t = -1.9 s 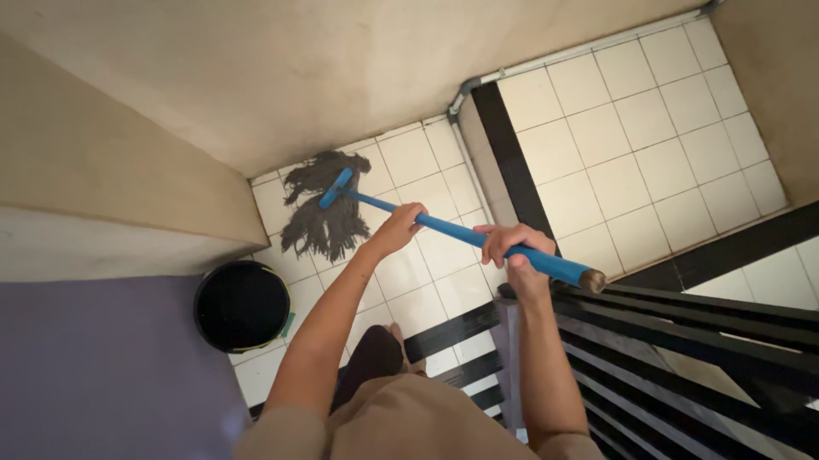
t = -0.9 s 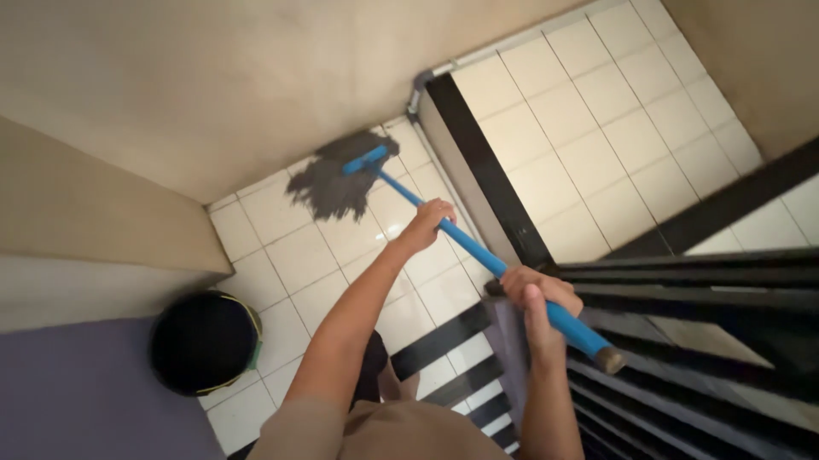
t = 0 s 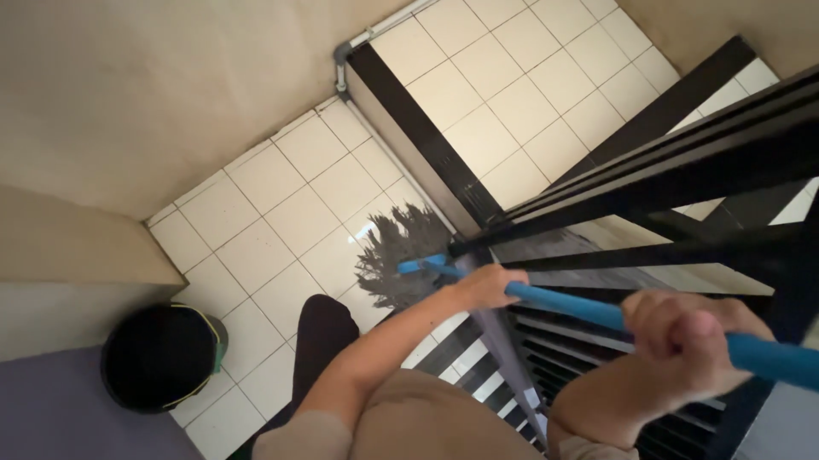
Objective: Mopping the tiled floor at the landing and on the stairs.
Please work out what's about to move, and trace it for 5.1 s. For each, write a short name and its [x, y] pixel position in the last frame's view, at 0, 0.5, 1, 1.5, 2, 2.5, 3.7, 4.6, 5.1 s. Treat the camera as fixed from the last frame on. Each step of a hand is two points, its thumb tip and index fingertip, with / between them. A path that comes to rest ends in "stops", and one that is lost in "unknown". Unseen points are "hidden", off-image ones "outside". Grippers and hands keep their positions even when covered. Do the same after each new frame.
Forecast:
blue-handled string mop: [518, 290] [439, 215] [483, 264] [550, 342] [466, 266] [352, 234] [298, 333] [283, 316] [415, 366]
left hand: [522, 301]/[525, 291] [428, 221]/[429, 205] [473, 269]/[477, 259] [544, 340]/[551, 319] [461, 253]/[458, 240] [351, 221]/[351, 214] [337, 305]/[333, 307] [335, 290]/[327, 280] [457, 350]/[455, 343]
right hand: [701, 311]/[692, 339] [512, 248]/[505, 259] [593, 254]/[579, 285] [750, 271]/[721, 319] [532, 299]/[540, 294] [431, 286]/[437, 275] [318, 224]/[341, 236] [287, 346]/[339, 350] [375, 261]/[421, 304]

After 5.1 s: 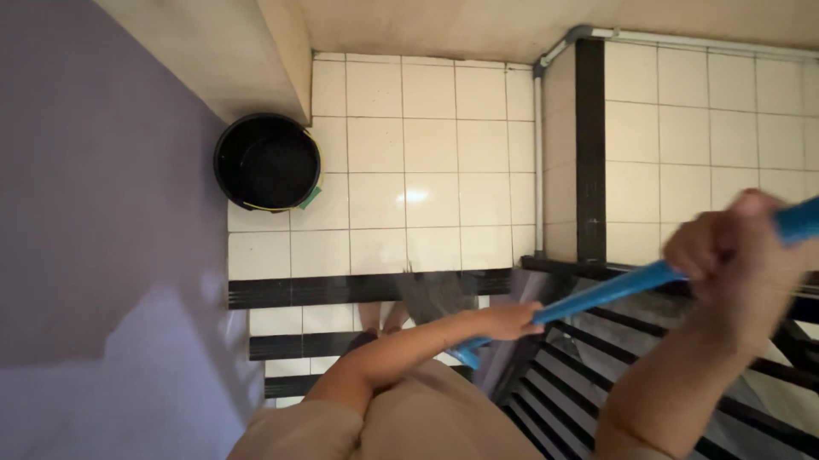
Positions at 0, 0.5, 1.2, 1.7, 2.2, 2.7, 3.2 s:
blue-handled string mop: [550, 313] [557, 234] [423, 164] [425, 224] [397, 274] [518, 198] [525, 125]
left hand: [545, 326]/[540, 320] [543, 238]/[548, 233] [424, 167]/[424, 150] [442, 219]/[432, 217] [405, 261]/[401, 262] [516, 200]/[505, 183] [419, 193]/[408, 183]

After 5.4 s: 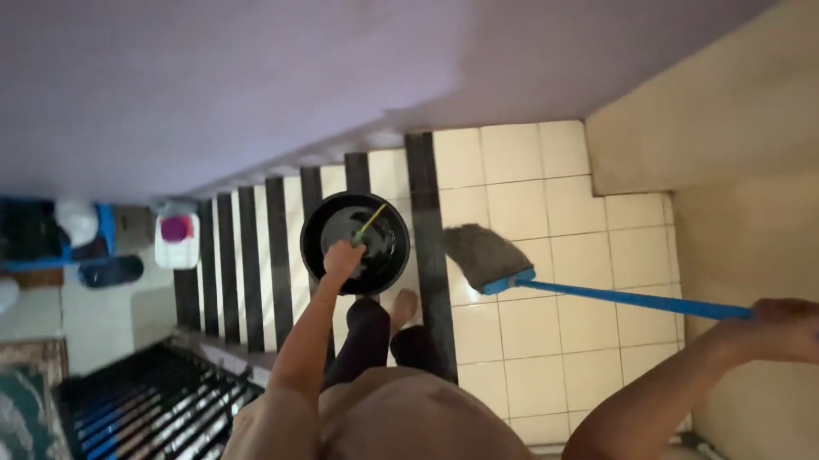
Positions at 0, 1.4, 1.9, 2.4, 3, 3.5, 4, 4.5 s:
blue-handled string mop: [627, 298] hidden hidden [564, 445] outside outside outside [663, 418]
black bucket with yellow handle: [356, 243] [309, 200] [327, 177] [368, 193] [354, 263] stops
left hand: [366, 246]/[355, 251] [301, 177]/[292, 183] [328, 162]/[322, 166] [374, 177]/[367, 176] [421, 362]/[427, 356] [561, 437]/[571, 432] outside [637, 406]/[645, 411]

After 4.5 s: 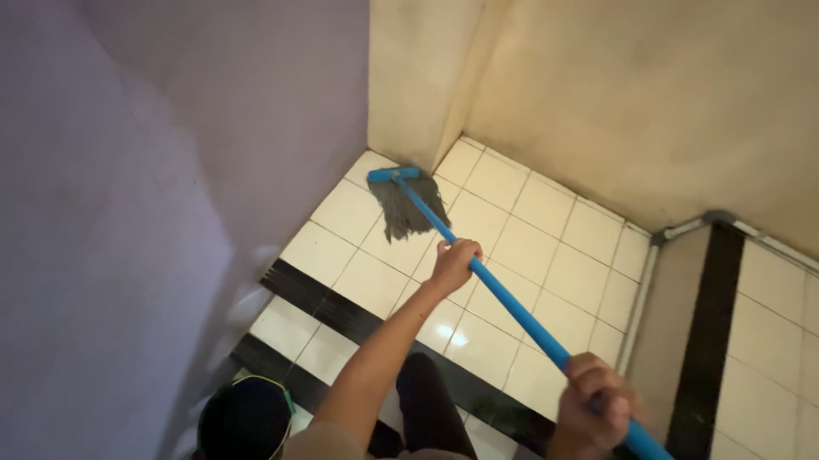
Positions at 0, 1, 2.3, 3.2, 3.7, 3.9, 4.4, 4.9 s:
blue-handled string mop: [481, 271] [378, 252] [426, 274] [422, 222] [405, 204] [391, 195] [395, 199] [356, 193]
left hand: [475, 261]/[479, 260] [378, 240]/[380, 235] [436, 268]/[429, 258] [421, 226]/[422, 224] [404, 211]/[408, 210] [390, 207]/[394, 205] [399, 210]/[402, 208] [359, 197]/[364, 195]
right hand: [615, 399]/[604, 412] [501, 316]/[506, 316] [567, 290]/[560, 290] [497, 240]/[506, 268] [477, 225]/[478, 248] [474, 200]/[478, 224] [484, 197]/[490, 222] [442, 199]/[454, 224]

